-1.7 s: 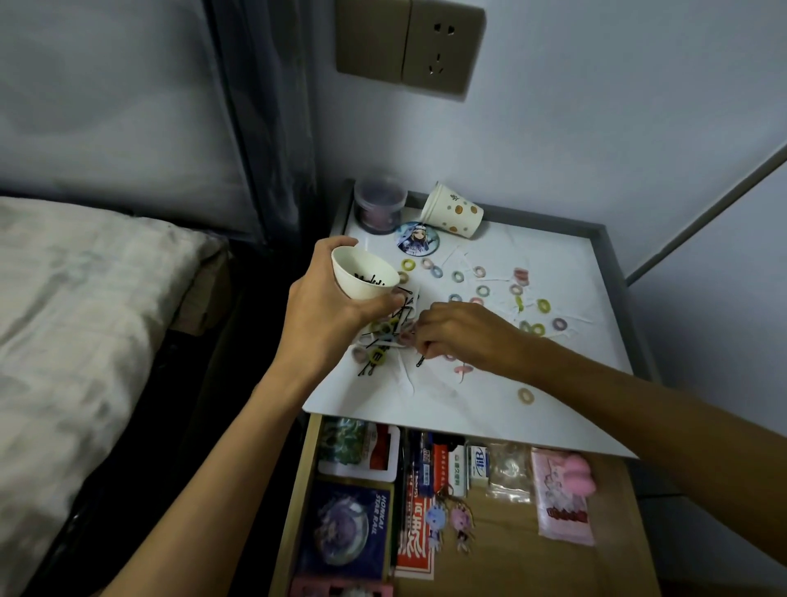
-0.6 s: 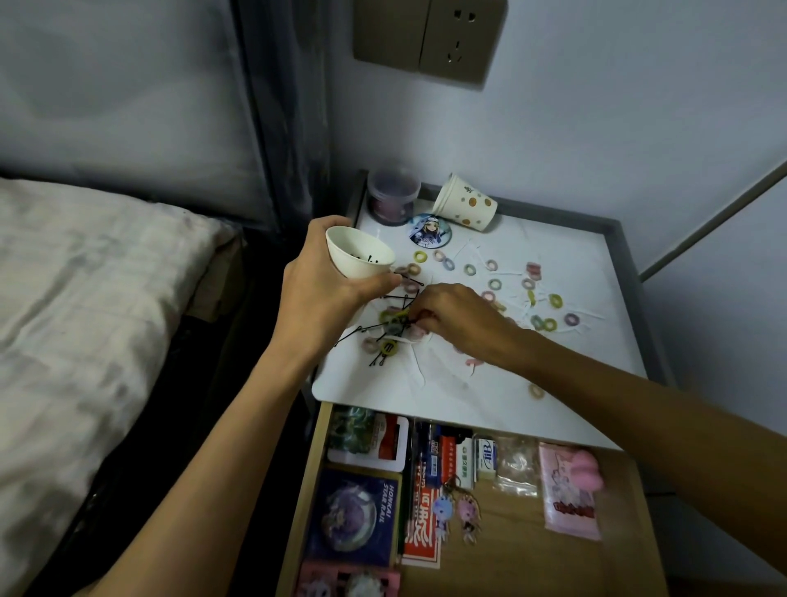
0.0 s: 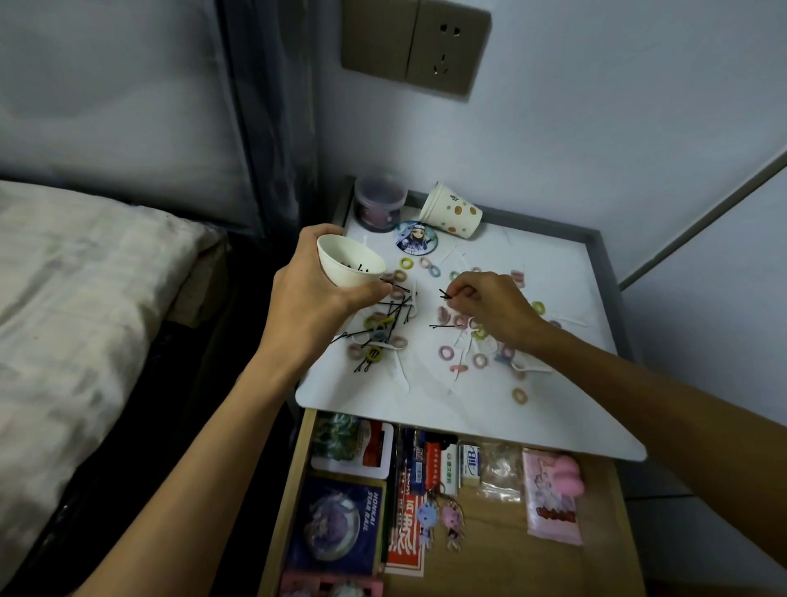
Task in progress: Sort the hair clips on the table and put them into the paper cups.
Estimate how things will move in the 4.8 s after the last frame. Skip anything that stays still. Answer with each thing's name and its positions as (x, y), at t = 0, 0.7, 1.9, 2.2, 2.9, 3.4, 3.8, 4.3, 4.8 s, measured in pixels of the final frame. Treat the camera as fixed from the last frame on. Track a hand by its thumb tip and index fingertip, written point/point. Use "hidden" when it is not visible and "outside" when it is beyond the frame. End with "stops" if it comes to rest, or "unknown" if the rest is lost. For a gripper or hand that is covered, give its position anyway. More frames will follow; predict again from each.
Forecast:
white paper cup with hair clips: (350, 266) (353, 266) (357, 278) (312, 250) (311, 249) (313, 248) (318, 250) stops
bunch of black hair clips: (445, 294) (435, 323) hidden hidden hidden hidden hidden hidden hidden
bunch of black hair clips: hidden hidden hidden (388, 280) (399, 260) (419, 260) (389, 293) (384, 308) (387, 300)
left hand: (392, 282)/(344, 229) (395, 283)/(345, 229) (392, 306)/(354, 241) (354, 273)/(302, 215) (353, 267)/(300, 216) (356, 265)/(303, 215) (361, 265)/(309, 217) (362, 267)/(310, 221) (367, 268)/(312, 219)
right hand: (452, 304)/(448, 299) (441, 324)/(440, 319) (388, 239)/(374, 232) (394, 287)/(397, 283) (411, 264)/(409, 264) (423, 264)/(417, 261) (394, 298)/(388, 292) (388, 315)/(381, 306) (406, 288)/(397, 286)

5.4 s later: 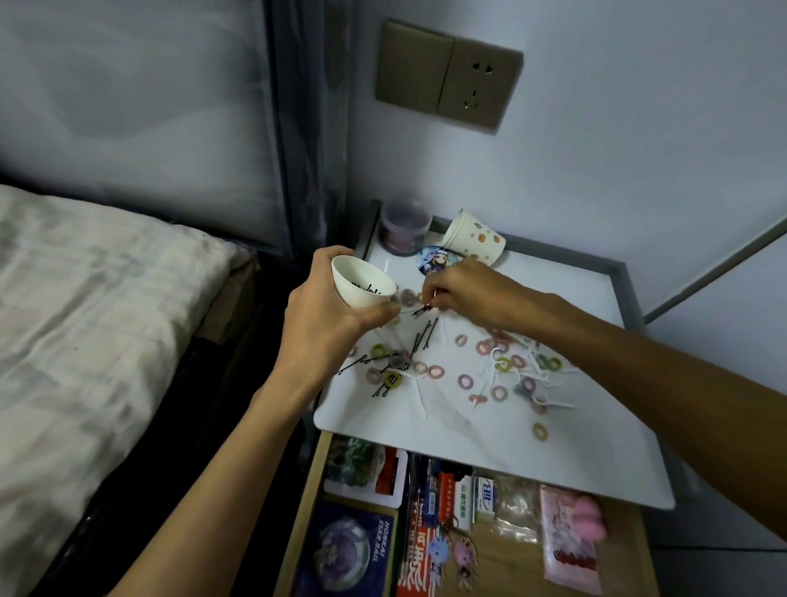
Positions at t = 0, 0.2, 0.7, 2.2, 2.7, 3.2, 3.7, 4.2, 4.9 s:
white paper cup with hair clips: (363, 286) (362, 286) (377, 299) (365, 288) (374, 294) (322, 266) (330, 268) (333, 270) (321, 266)
bunch of black hair clips: (423, 310) (426, 314) (385, 292) hidden hidden hidden hidden hidden hidden
pair of black hair clips: (424, 335) (424, 335) (424, 335) (425, 329) (379, 290) hidden hidden hidden hidden
bunch of black hair clips: hidden hidden hidden hidden hidden hidden (386, 350) (372, 353) (345, 366)
left hand: (400, 304)/(355, 252) (399, 305)/(354, 252) (410, 324)/(374, 266) (404, 311)/(359, 255) (409, 317)/(373, 263) (365, 286)/(312, 234) (372, 288)/(320, 235) (374, 288)/(323, 237) (362, 280)/(310, 232)
right hand: (431, 300)/(424, 302) (434, 304)/(431, 311) (393, 287)/(383, 284) (443, 316)/(431, 320) (384, 281)/(374, 277) (388, 362)/(385, 335) (421, 328)/(418, 321) (385, 349)/(384, 347) (351, 356)/(338, 357)

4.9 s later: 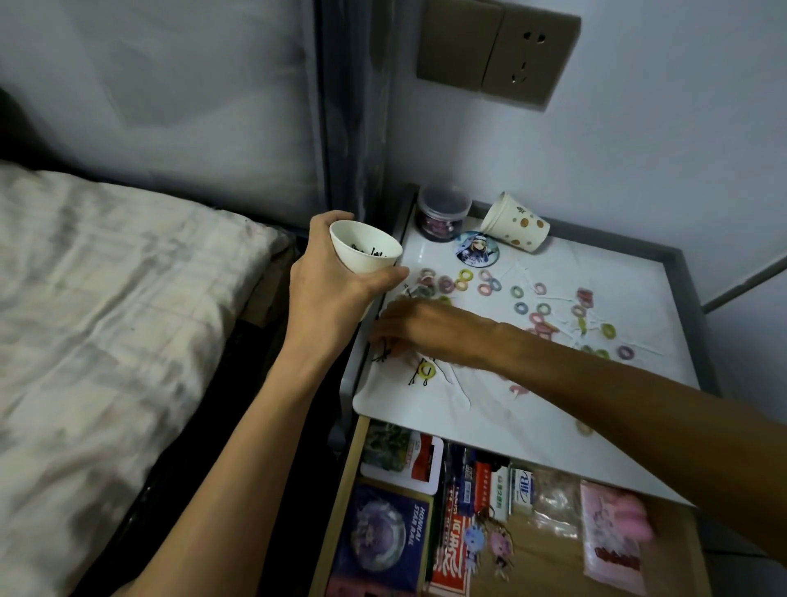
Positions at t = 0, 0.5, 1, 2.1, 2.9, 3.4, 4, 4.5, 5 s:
white paper cup with hair clips: (364, 251) (365, 252) (398, 270) (386, 256) (385, 259) (376, 255) (405, 273) (376, 255) (342, 242)
bunch of black hair clips: (382, 353) (398, 335) (403, 263) hidden hidden hidden hidden hidden hidden
pair of black hair clips: (421, 373) (421, 373) (421, 373) (424, 366) (420, 379) (455, 257) (413, 263) hidden hidden
left hand: (405, 266)/(352, 217) (407, 271)/(355, 221) (434, 293)/(395, 240) (428, 282)/(377, 225) (426, 283)/(376, 227) (417, 276)/(368, 223) (437, 302)/(402, 243) (418, 285)/(373, 227) (392, 258)/(333, 211)
right hand: (389, 343)/(376, 344) (408, 323)/(406, 329) (402, 247)/(395, 248) (444, 339)/(440, 325) (426, 365)/(427, 362) (464, 269)/(459, 260) (423, 246)/(415, 243) (432, 271)/(427, 267) (417, 289)/(428, 290)

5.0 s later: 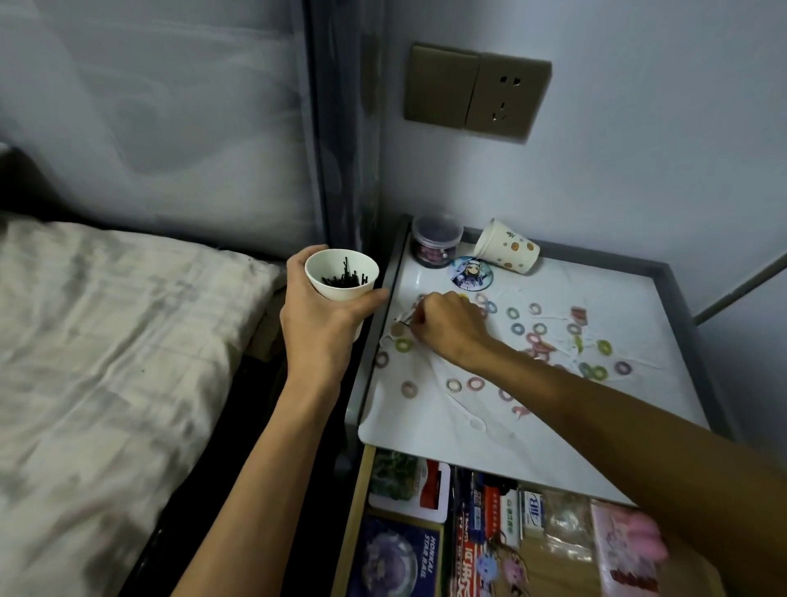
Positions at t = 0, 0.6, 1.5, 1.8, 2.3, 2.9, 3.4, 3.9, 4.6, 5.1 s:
white paper cup with hair clips: (342, 278) (397, 303) (462, 343) (536, 395) outside outside outside outside outside outside
black hair clip: (409, 319) (492, 265) hidden hidden hidden hidden hidden hidden hidden hidden
left hand: (390, 290)/(332, 249) (428, 331)/(391, 276) (487, 388)/(462, 309) (552, 444)/(526, 349) (650, 555)/(636, 588) outside outside outside outside/(632, 589) (493, 365)/(497, 370)
right hand: (416, 316)/(426, 315) (509, 283)/(497, 291) (457, 337)/(459, 323) (541, 373)/(536, 385) (696, 578)/(687, 593) (745, 565)/(737, 566) (714, 568)/(701, 564) (692, 571)/(687, 573) (672, 568)/(663, 564) (557, 347)/(550, 325)

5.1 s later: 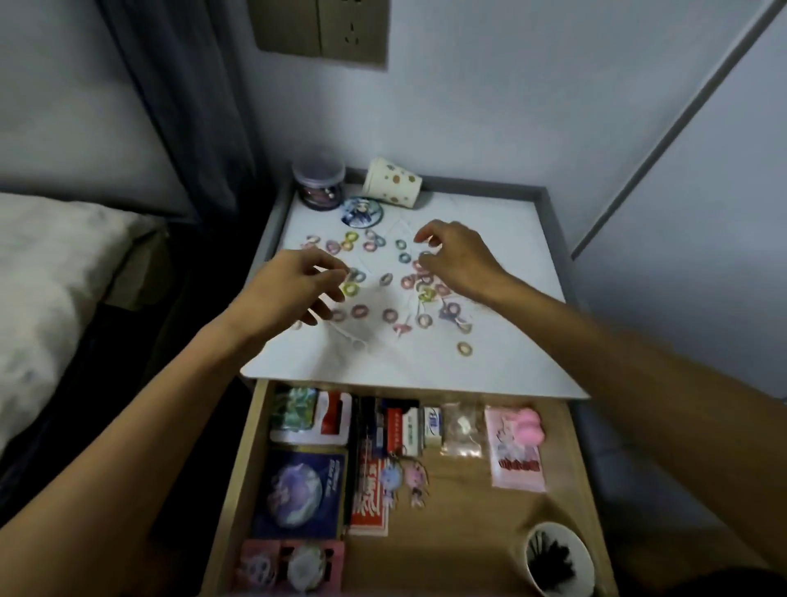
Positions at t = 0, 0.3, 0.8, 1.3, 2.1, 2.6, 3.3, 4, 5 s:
orange-patterned paper cup: (393, 182) (375, 177) (400, 184) (417, 193) stops
small translucent plastic jar: (320, 182) (320, 182) (320, 182) (316, 177) (314, 176) (383, 380) (381, 415) (286, 480) (258, 507)
round blue anime badge: (360, 213) (360, 213) (360, 213) (344, 210) (374, 187) (415, 356) (381, 369) (219, 361) (276, 408)
left hand: (342, 270)/(350, 275) (313, 239)/(321, 242) (311, 235)/(318, 237) (312, 196)/(295, 158) (332, 187)/(313, 131) (424, 420)/(415, 350) (370, 362)/(389, 352) (211, 363)/(235, 362) (268, 403)/(275, 400)
right hand: (421, 257)/(417, 240) (375, 198)/(370, 159) (397, 208)/(390, 148) (338, 220)/(349, 204) (369, 177)/(372, 174) (419, 346)/(401, 340) (415, 367)/(386, 356) (277, 528)/(291, 428) (257, 463)/(290, 354)

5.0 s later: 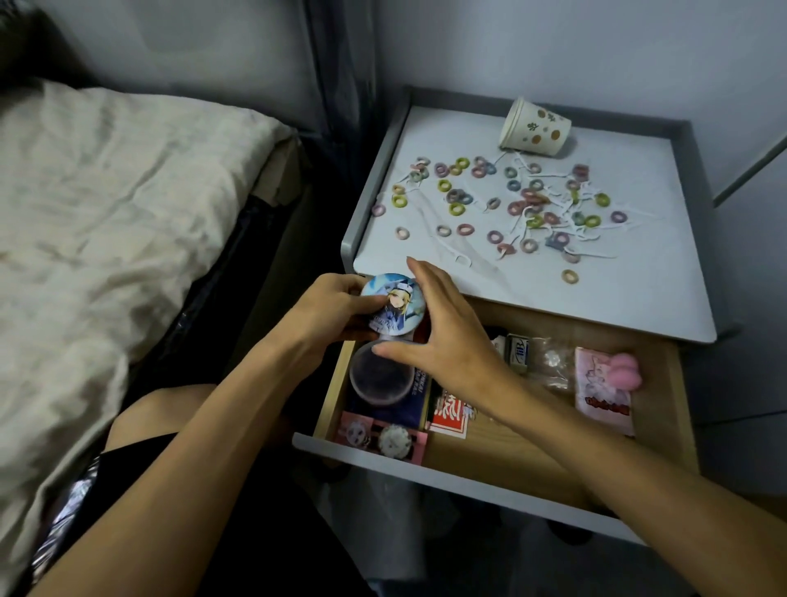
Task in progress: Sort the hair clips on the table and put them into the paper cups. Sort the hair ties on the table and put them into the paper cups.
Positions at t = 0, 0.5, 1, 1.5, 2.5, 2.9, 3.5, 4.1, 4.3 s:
orange-patterned paper cup: (537, 128) (537, 128) (537, 128) (537, 128) (531, 137) (524, 129) (545, 129) (495, 180) (478, 180)
orange-patterned paper cup: hidden hidden hidden hidden (520, 115) (525, 103) (459, 98) (465, 82) (465, 82)
round blue anime badge: (392, 304) (383, 352) (379, 370) (379, 369) (385, 357) stops
left hand: (387, 297)/(391, 298) (358, 273)/(358, 269) (360, 265)/(361, 264) (362, 266)/(365, 263) (497, 109)/(500, 117) (522, 110)/(521, 119) (436, 104)/(434, 103) (511, 200)/(494, 117) (529, 191)/(481, 123)
right hand: (377, 343)/(410, 256) (370, 377)/(381, 293) (366, 394)/(372, 323) (365, 395)/(375, 324) (529, 146)/(550, 95) (517, 137)/(532, 80) (534, 132)/(560, 75) (498, 156)/(514, 138) (491, 147)/(485, 162)

